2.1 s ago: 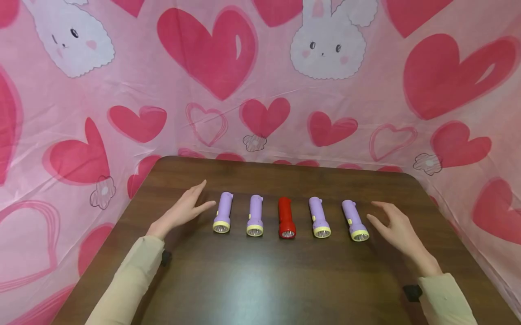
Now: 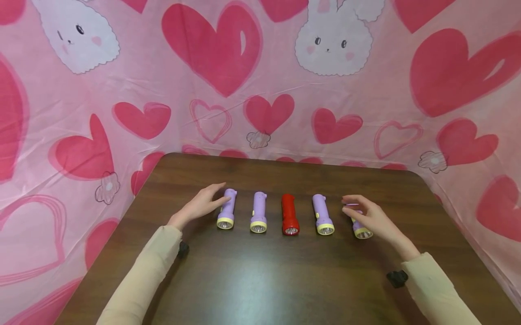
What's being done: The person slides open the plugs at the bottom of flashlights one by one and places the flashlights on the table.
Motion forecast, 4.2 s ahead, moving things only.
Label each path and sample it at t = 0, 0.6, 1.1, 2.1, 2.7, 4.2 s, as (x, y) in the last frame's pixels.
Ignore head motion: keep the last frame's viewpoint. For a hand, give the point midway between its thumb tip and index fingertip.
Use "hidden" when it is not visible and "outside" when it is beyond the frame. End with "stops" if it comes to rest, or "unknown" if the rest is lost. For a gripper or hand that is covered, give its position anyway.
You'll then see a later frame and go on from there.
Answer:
right hand: (346, 207) (337, 206) (331, 206) (319, 206) (312, 206) (292, 208)

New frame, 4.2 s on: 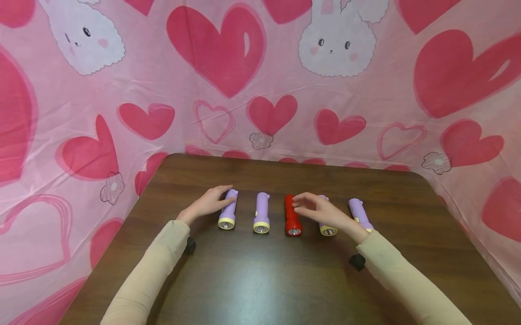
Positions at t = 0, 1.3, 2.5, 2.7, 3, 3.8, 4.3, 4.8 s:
right hand: (295, 208) (271, 208) (254, 209) (250, 210) (242, 212) (234, 216) (231, 219) (230, 225)

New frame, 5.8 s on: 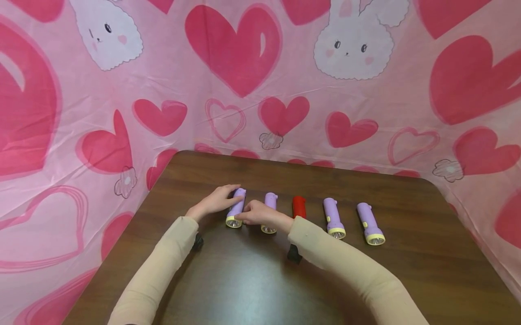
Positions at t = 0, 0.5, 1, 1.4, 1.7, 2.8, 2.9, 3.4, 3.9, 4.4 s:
purple flashlight with yellow rim: (237, 209) (237, 209) (237, 208) (237, 209) (236, 206) (240, 200) (241, 199) (248, 197) (253, 198) (258, 200)
left hand: (240, 193) (241, 193) (240, 193) (240, 193) (239, 192) (242, 184) (243, 183) (246, 181) (251, 183) (256, 185)
right hand: (238, 222) (237, 223) (236, 223) (236, 223) (235, 221) (241, 211) (242, 210) (249, 209) (255, 208) (258, 207)

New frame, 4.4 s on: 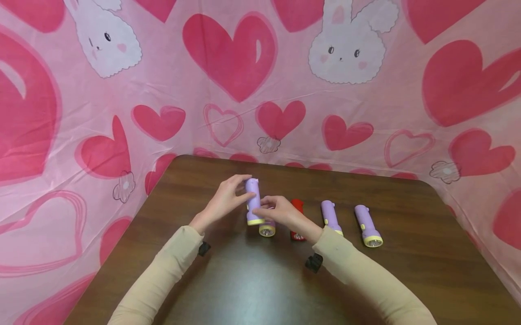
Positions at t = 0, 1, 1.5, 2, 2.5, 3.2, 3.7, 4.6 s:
purple flashlight with yellow rim: (254, 202) (258, 202) (262, 203) (266, 204) (270, 205) stops
left hand: (253, 188) (255, 186) (257, 187) (258, 188) (262, 189) stops
right hand: (255, 210) (258, 210) (265, 212) (268, 214) (273, 215) stops

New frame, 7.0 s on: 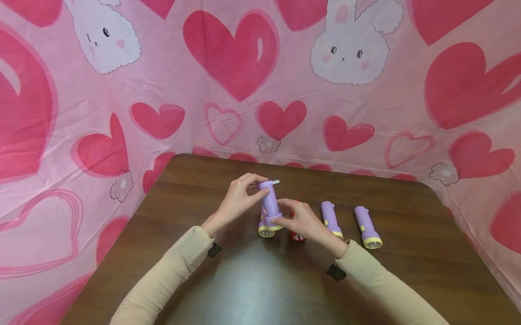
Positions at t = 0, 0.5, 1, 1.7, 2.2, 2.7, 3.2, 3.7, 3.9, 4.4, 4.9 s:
purple flashlight with yellow rim: (270, 205) (269, 205) (266, 204) (257, 203) (250, 204) (244, 206) (239, 206) (237, 208) stops
left hand: (268, 188) (268, 187) (265, 185) (258, 183) (250, 184) (246, 186) (241, 186) (238, 188) stops
right hand: (272, 214) (270, 215) (268, 214) (258, 212) (251, 214) (244, 214) (238, 215) (235, 216) stops

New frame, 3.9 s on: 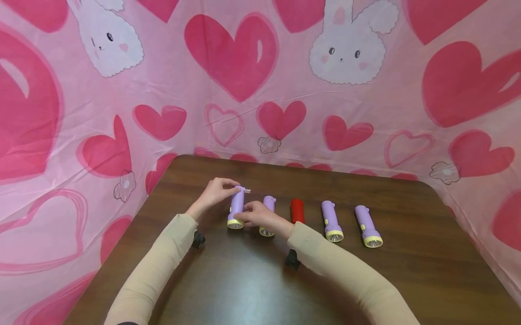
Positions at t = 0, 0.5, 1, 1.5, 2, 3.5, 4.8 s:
right hand: (235, 217) (234, 218) (234, 218) (234, 220) (233, 219) (238, 219) (255, 207)

